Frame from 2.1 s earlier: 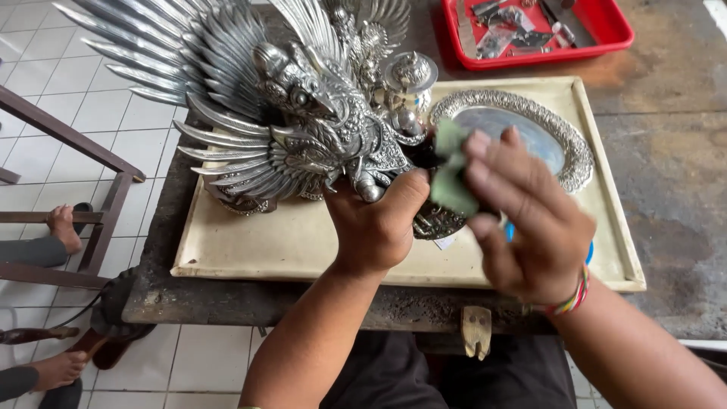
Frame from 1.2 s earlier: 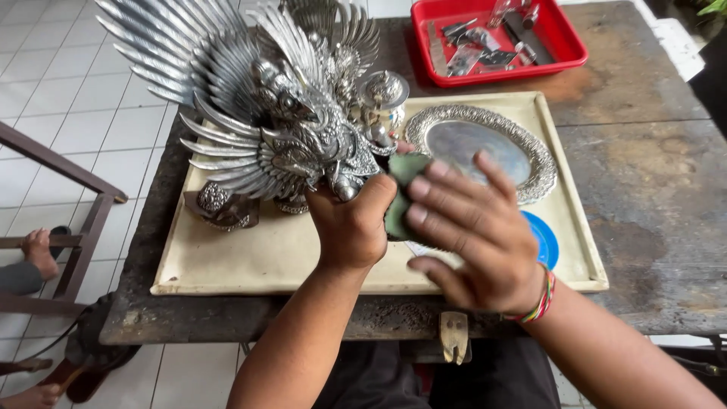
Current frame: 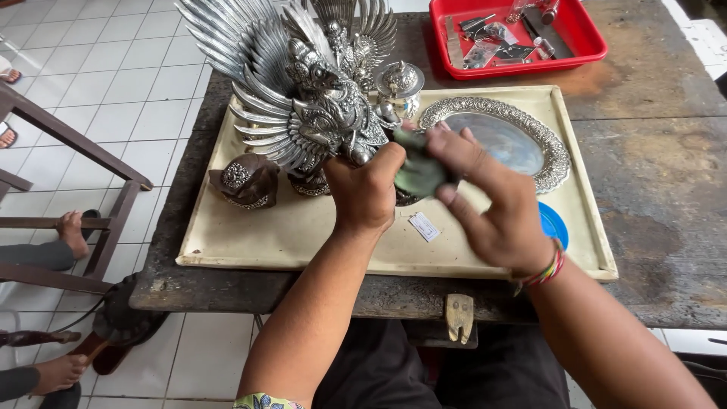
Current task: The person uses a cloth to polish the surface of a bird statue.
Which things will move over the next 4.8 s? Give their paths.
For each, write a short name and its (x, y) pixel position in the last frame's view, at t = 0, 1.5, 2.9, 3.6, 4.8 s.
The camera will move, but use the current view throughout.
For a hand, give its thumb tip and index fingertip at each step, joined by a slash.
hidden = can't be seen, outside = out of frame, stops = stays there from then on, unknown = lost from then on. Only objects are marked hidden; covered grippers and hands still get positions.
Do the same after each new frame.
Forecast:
silver winged bird statue: (338, 114) (372, 124) (345, 114) (334, 115) (400, 121)
green polishing cloth: (418, 168) (421, 145) (415, 146) (406, 143) (469, 163)
left hand: (398, 146)/(397, 137) (411, 143)/(401, 119) (397, 137)/(393, 155) (388, 135)/(383, 154) (432, 186)/(447, 131)
right hand: (433, 203)/(426, 158) (445, 178)/(430, 119) (430, 211)/(425, 141) (408, 219)/(408, 158) (453, 253)/(441, 132)

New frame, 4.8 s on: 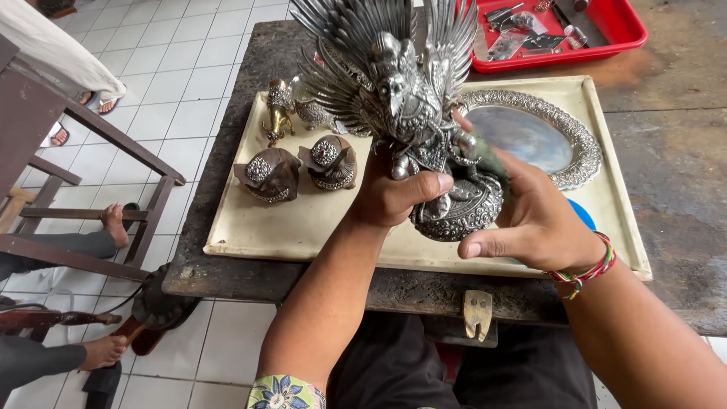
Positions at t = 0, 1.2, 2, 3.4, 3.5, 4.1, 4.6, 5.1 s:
silver winged bird statue: (415, 114) (407, 99) (414, 151) (409, 131) (414, 130) (403, 122) (398, 98) (412, 105)
green polishing cloth: (486, 157) (496, 186) (470, 236) (446, 209) (442, 199) (438, 188) (456, 164) (447, 171)
left hand: (446, 181)/(463, 124) (439, 139)/(437, 129) (437, 178)/(428, 159) (447, 155)/(434, 153) (448, 154)/(434, 157) (433, 142)/(427, 137) (431, 115)/(408, 142) (446, 126)/(432, 125)
right hand: (467, 250)/(458, 125) (421, 266)/(485, 186) (448, 209)/(451, 214) (469, 233)/(471, 209) (466, 227)/(459, 199) (471, 209)/(444, 183) (463, 185)/(477, 145) (462, 191)/(451, 179)

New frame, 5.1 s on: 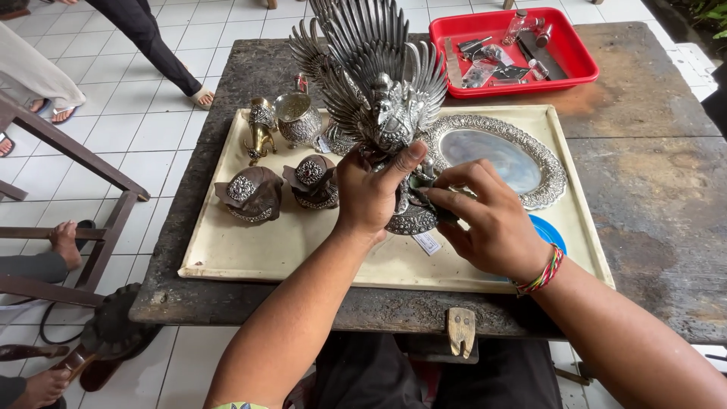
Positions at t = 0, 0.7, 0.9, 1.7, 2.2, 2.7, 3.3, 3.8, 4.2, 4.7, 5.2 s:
green polishing cloth: (423, 191) (431, 188) (425, 185) (430, 204) (424, 191) (433, 189) (434, 202) (436, 201) (435, 205) (436, 210) (440, 210)
right hand: (438, 210)/(427, 198) (437, 205)/(430, 202) (437, 205)/(422, 202) (428, 215)/(428, 208) (437, 207)/(422, 176) (442, 208)/(434, 186) (436, 215)/(428, 198) (431, 217)/(432, 200) (429, 219)/(426, 195) (422, 226)/(424, 200) (420, 228)/(423, 197)

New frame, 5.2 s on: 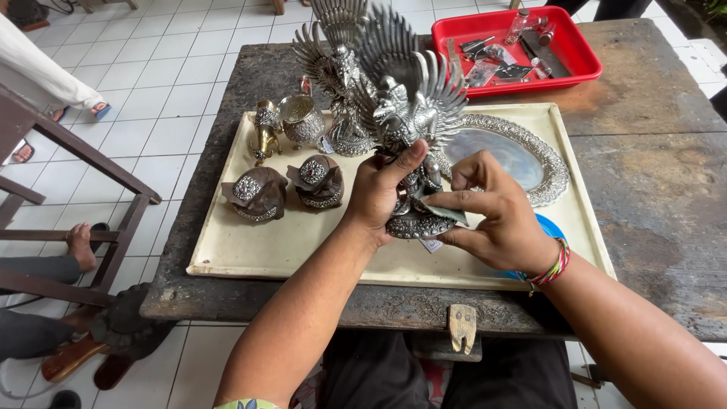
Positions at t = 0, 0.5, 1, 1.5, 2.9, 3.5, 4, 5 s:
silver winged bird statue: (403, 125) (401, 124) (413, 130) (395, 138) (397, 132) (398, 132) (402, 132) (401, 146)
green polishing cloth: (445, 211) (441, 211) (443, 215) (443, 211) (454, 198) (454, 199) (461, 200) (447, 197)
left hand: (426, 142)/(421, 159) (426, 142)/(421, 157) (443, 154)/(425, 163) (435, 157)/(414, 169) (427, 157)/(419, 160) (433, 156)/(421, 165) (437, 160)/(427, 167) (437, 148)/(428, 152)
right hand: (425, 230)/(428, 199) (427, 229)/(429, 200) (437, 221)/(434, 206) (447, 204)/(443, 203) (438, 241)/(422, 199) (434, 236)/(453, 208) (433, 238)/(443, 207) (437, 236)/(447, 206)

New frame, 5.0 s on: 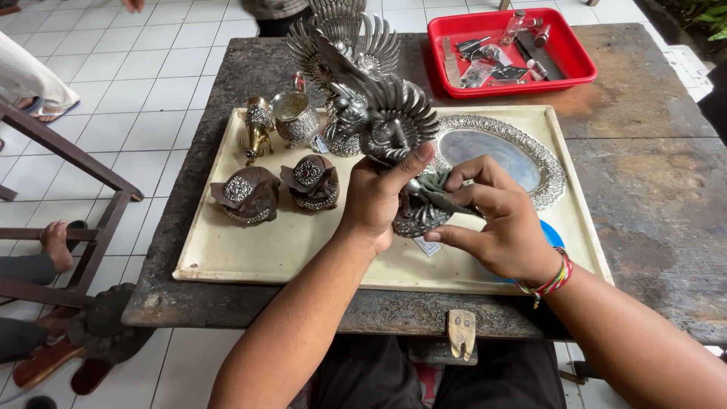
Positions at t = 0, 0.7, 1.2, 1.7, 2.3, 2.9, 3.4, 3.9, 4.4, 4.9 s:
silver winged bird statue: (395, 139) (383, 146) (381, 143) (370, 140) (370, 140) (366, 144) (360, 142) (363, 148) (355, 143) (353, 142)
green polishing cloth: (441, 191) (446, 188) (434, 176) (436, 169) (434, 171) (423, 188) (421, 187) (427, 171) (422, 170) (422, 175)
left hand: (431, 140)/(422, 145) (437, 148)/(410, 138) (436, 143)/(411, 136) (421, 142)/(408, 137) (419, 150)/(406, 142) (416, 148)/(401, 145) (411, 145)/(403, 140) (411, 147)/(404, 138) (407, 142)/(394, 131) (406, 139)/(394, 130)
right hand: (430, 230)/(440, 200) (406, 230)/(418, 183) (408, 226)/(424, 184) (405, 231)/(427, 187) (411, 236)/(432, 161) (410, 231)/(428, 192) (423, 225)/(431, 180) (423, 229)/(437, 161) (408, 235)/(433, 167) (414, 230)/(429, 174)

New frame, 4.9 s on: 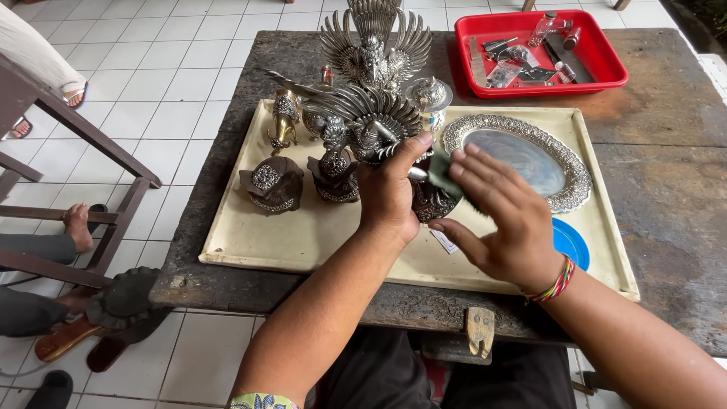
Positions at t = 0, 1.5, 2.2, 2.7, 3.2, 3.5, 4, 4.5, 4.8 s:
green polishing cloth: (443, 173) (442, 183) (439, 185) (453, 183) (439, 195) (460, 180) (448, 181) (440, 191) (445, 182)
right hand: (432, 227)/(450, 171) (436, 227)/(450, 172) (432, 229)/(446, 169) (436, 230)/(452, 164) (430, 227)/(450, 176) (425, 234)/(461, 154) (426, 215)/(454, 161) (426, 214)/(448, 172) (423, 216)/(451, 158)

